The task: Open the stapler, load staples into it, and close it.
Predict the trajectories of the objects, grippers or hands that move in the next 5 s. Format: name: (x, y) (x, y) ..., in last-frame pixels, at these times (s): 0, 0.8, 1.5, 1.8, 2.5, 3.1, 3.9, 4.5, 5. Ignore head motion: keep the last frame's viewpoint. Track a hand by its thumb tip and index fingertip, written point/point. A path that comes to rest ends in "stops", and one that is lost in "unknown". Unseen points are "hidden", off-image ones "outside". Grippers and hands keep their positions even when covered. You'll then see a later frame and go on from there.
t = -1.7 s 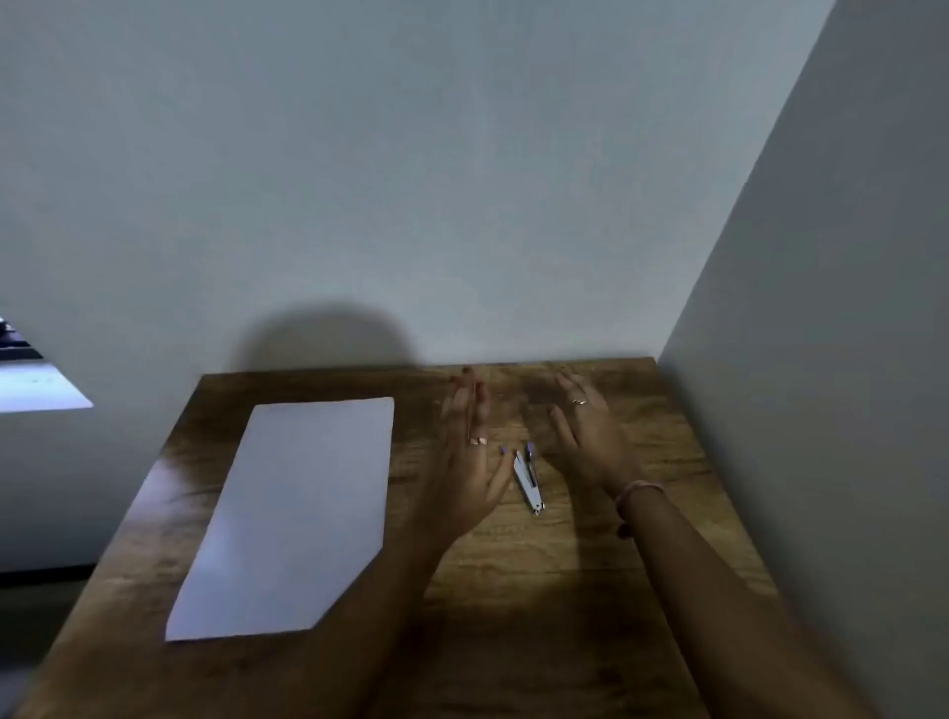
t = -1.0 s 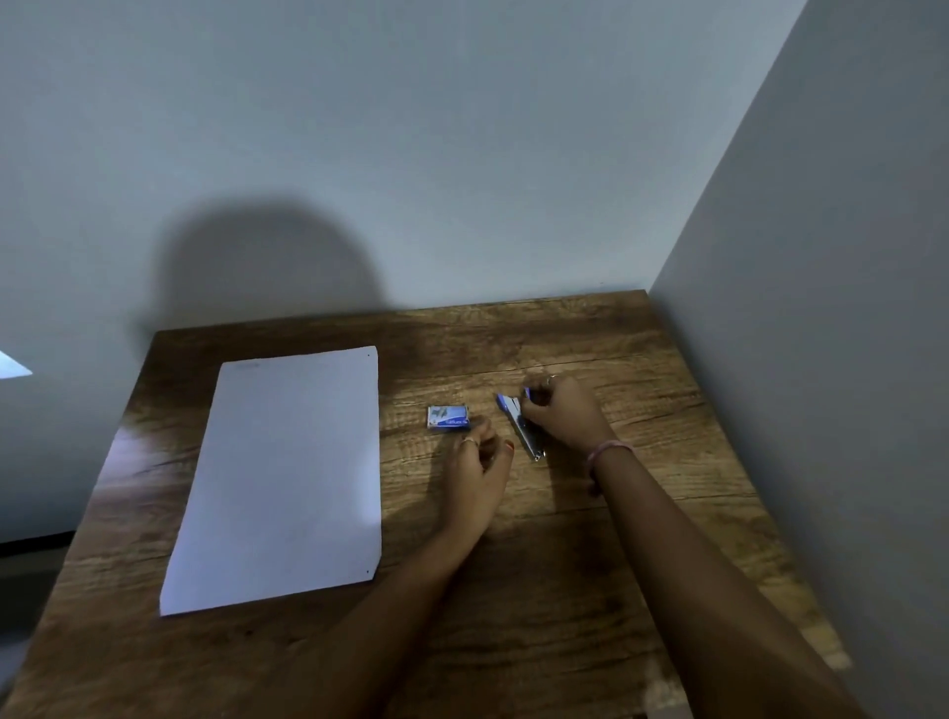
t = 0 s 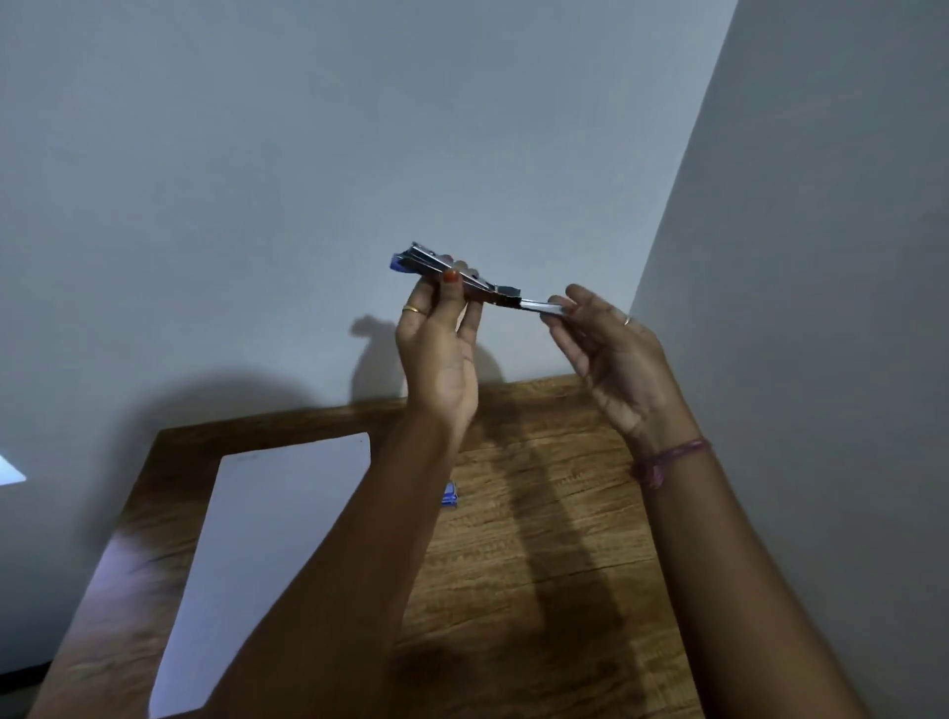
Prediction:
silver and blue stapler: (489, 292) (519, 316) (486, 285) (512, 275) (506, 378) (507, 408) (517, 433) stops
left hand: (457, 277)/(458, 261) (489, 260)/(491, 237) (446, 233)/(449, 224) (428, 277)/(469, 277) (514, 360)/(528, 362) (514, 383)/(530, 389) (521, 409)/(532, 414) (516, 408)/(527, 409) (513, 401)/(522, 404)
right hand: (569, 312)/(565, 298) (498, 265)/(488, 250) (504, 222)/(494, 224) (556, 206)/(547, 207) (541, 312)/(529, 295) (539, 350)/(517, 345) (522, 400)/(524, 388) (523, 402)/(518, 392) (544, 392)/(527, 379)

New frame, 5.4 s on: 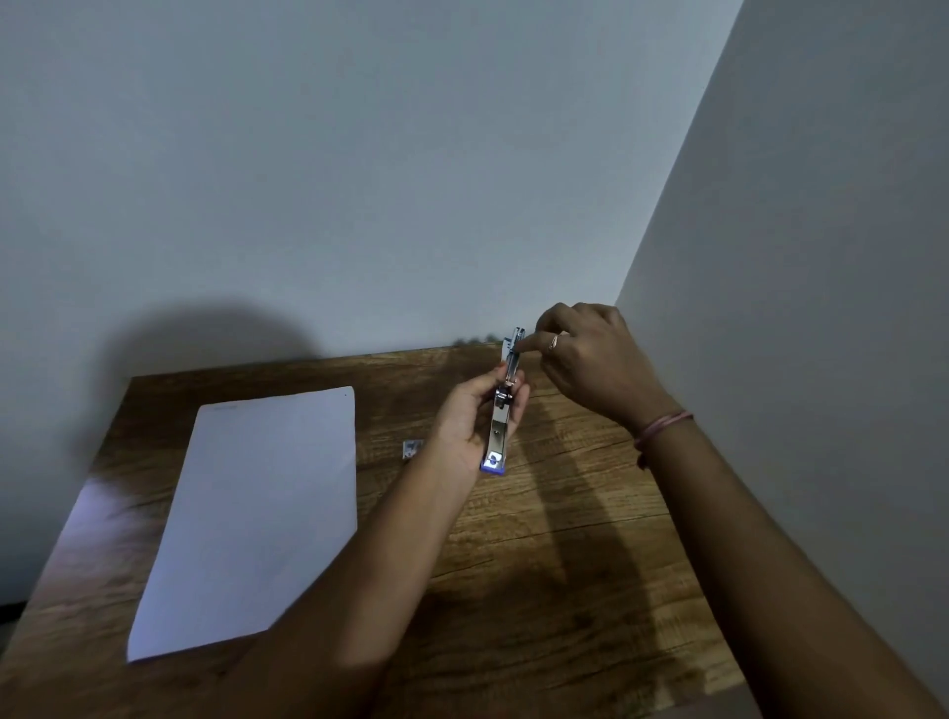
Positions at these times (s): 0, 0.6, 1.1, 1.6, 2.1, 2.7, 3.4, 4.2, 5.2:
silver and blue stapler: (504, 396) (488, 430) (496, 469) (495, 490) (487, 489) (479, 463) (508, 474) (473, 482) (386, 455)
small blue staple box: (414, 449) (414, 449) (414, 449) (414, 449) (414, 449) (414, 449) (420, 455) (417, 478) (404, 471)
left hand: (514, 370)/(525, 376) (495, 403)/(503, 403) (494, 438)/(498, 431) (487, 471)/(494, 450) (480, 466)/(488, 448) (462, 420)/(472, 416) (428, 463)/(411, 424) (419, 481)/(416, 449) (413, 488)/(412, 451)
right hand: (544, 351)/(523, 345) (535, 407)/(508, 387) (565, 447)/(556, 430) (575, 481)/(565, 466) (576, 482)/(566, 468) (496, 476)/(490, 472) (550, 475)/(541, 479) (556, 456)/(557, 461) (444, 464)/(447, 468)

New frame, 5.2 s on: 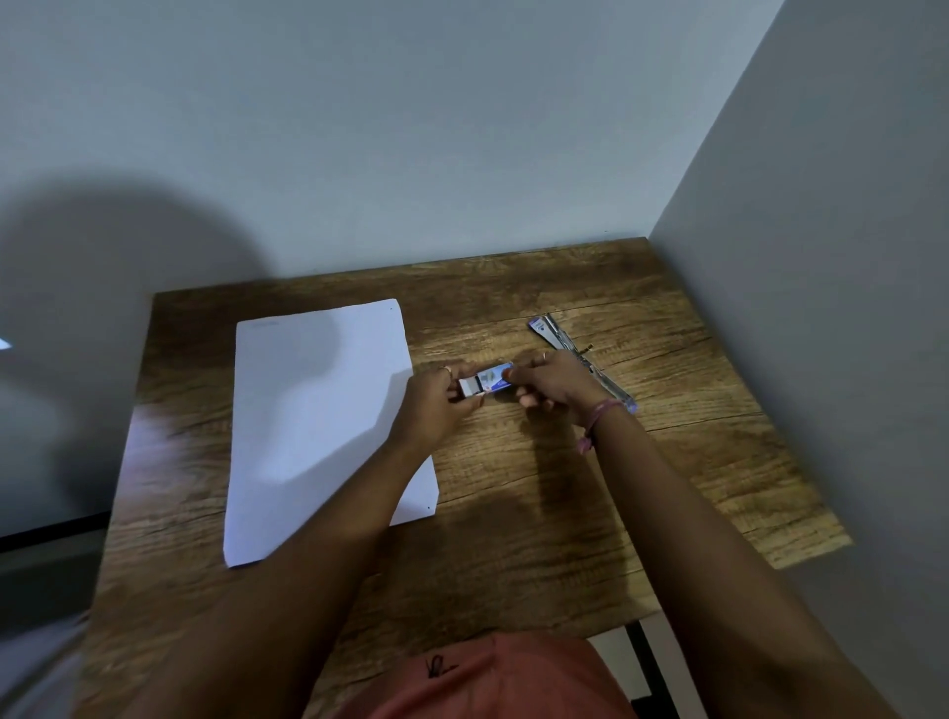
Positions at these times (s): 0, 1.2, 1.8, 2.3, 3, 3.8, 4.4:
small blue staple box: (491, 379) (472, 386) (492, 379) (498, 376) (490, 380) (492, 379) (480, 379)
strip of staples: hidden hidden (512, 397) (554, 405) hidden hidden hidden
right hand: (509, 375)/(511, 379) (482, 378)/(484, 373) (518, 399)/(520, 399) (570, 407)/(568, 398) (506, 378)/(505, 368) (517, 368)/(514, 356) (522, 420)/(518, 392)

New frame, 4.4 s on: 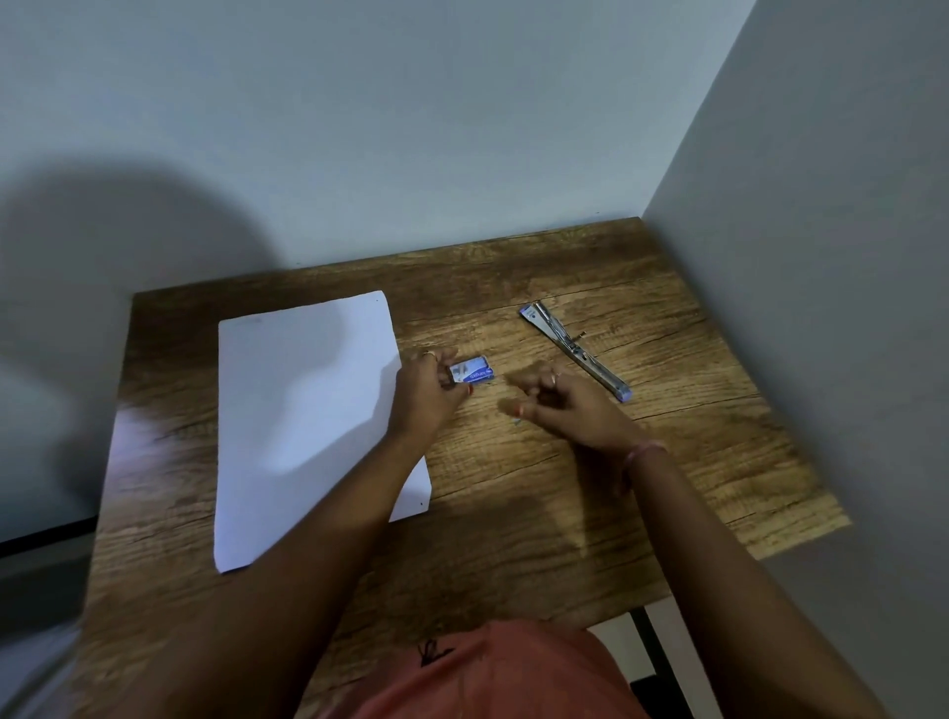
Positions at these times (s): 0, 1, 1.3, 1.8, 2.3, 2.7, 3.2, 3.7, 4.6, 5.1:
silver and blue stapler: (574, 350) (642, 330) (647, 329) (685, 327) (686, 328) (663, 338) (812, 298) outside hidden (872, 299)
strip of staples: hidden hidden hidden hidden hidden hidden (638, 340) (616, 312) (590, 313) hidden
left hand: (469, 386)/(449, 351) (592, 341)/(573, 334) (573, 338)/(572, 329) (555, 336)/(579, 326) (574, 358)/(558, 346) (581, 343)/(568, 346) (593, 333)/(591, 323) (593, 292)/(600, 269) (576, 293)/(579, 278) (559, 289)/(549, 274)
right hand: (514, 411)/(509, 383) (572, 411)/(568, 396) (595, 421)/(588, 412) (623, 392)/(620, 386) (633, 383)/(628, 375) (637, 380)/(633, 365) (638, 354)/(644, 333) (623, 327)/(635, 294) (600, 324)/(597, 299) (636, 328)/(603, 308)

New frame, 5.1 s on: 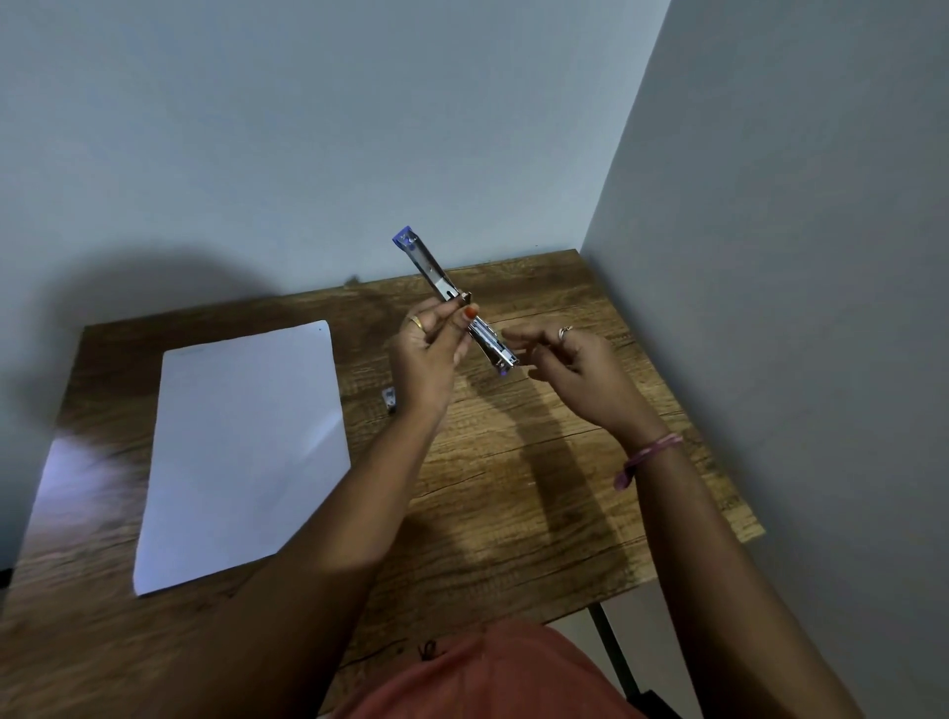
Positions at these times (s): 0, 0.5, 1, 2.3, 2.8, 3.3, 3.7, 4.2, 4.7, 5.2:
silver and blue stapler: (457, 301) (441, 301) (440, 303) (452, 321) (458, 331) (479, 346) (503, 354) (495, 367) stops
left hand: (467, 314)/(461, 301) (454, 311)/(446, 299) (455, 307)/(452, 298) (453, 328)/(421, 302) (416, 316)/(401, 299) (459, 346)/(459, 318) (492, 360)/(501, 347) (485, 368)/(490, 368) (505, 386)/(498, 378) (491, 391)/(494, 378)
right hand: (537, 348)/(505, 331) (527, 360)/(498, 357) (528, 364)/(499, 355) (487, 394)/(497, 343) (502, 371)/(510, 349) (498, 332)/(497, 317) (507, 321)/(466, 333) (492, 335)/(468, 340) (488, 344)/(470, 350) (479, 371)/(478, 373)

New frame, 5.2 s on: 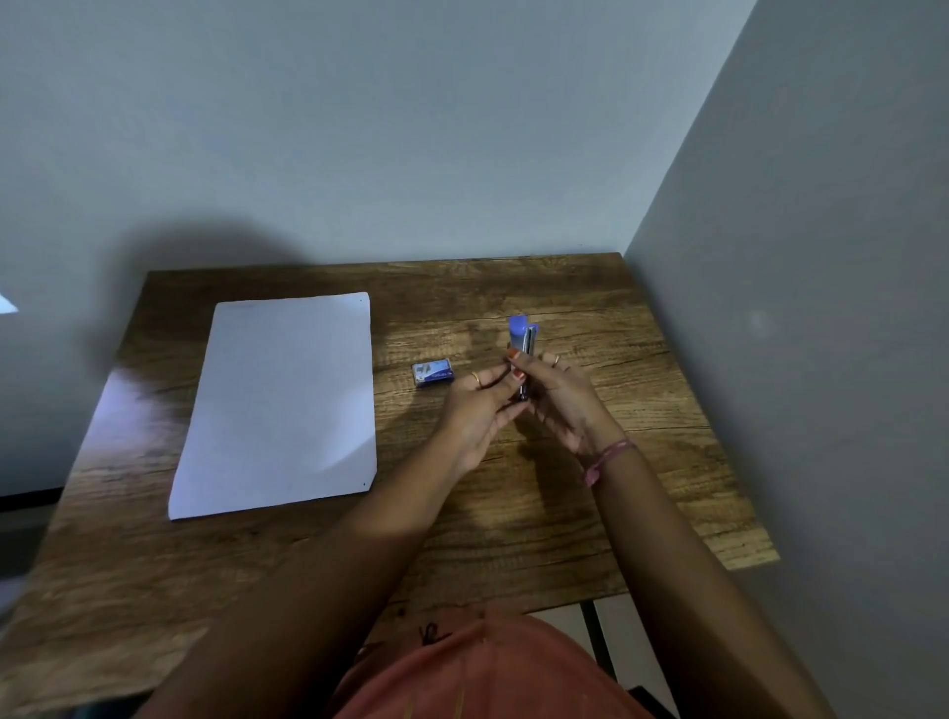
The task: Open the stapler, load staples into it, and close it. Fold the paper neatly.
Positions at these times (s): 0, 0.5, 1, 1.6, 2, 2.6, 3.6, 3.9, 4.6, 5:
silver and blue stapler: (522, 356) (516, 357) (488, 364) (489, 374) stops
white paper: (285, 396) (285, 396) (285, 396) (285, 396) (283, 400) (279, 396) (240, 321) (285, 392) (300, 394) (304, 394)
left hand: (520, 378)/(524, 366) (458, 395)/(467, 385) (339, 379)/(347, 372) (209, 360)/(214, 350) (225, 377)/(206, 367) (216, 350)/(212, 357) (161, 340)/(156, 331) (223, 438)/(224, 439) (240, 428)/(223, 433) (244, 425)/(227, 432)
right hand: (510, 356)/(509, 359) (503, 354)/(512, 370) (477, 370)/(493, 370) (385, 336)/(398, 330) (335, 375)/(374, 346) (349, 353)/(359, 360) (355, 318)/(334, 304) (375, 417)/(386, 439) (378, 400)/(394, 388) (384, 400)/(400, 389)

